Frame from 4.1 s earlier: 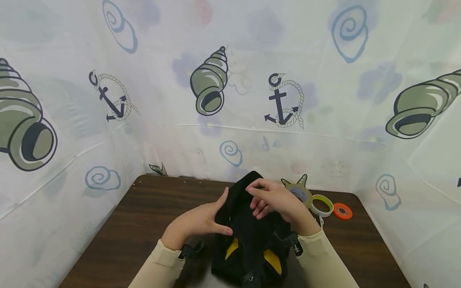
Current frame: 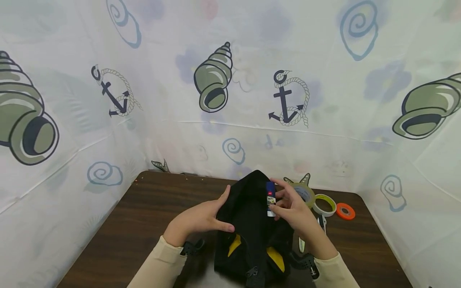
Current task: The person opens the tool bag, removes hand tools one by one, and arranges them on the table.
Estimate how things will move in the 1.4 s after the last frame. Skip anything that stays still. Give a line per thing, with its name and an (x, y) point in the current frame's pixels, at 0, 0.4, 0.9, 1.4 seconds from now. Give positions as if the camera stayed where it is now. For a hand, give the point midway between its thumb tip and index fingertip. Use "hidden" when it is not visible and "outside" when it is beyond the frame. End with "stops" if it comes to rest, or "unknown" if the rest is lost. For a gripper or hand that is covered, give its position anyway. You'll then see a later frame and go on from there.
glue stick with blue cap: (271, 199) (294, 206) (332, 214) (344, 229)
right hand: (264, 192) (287, 195) (325, 201) (336, 216)

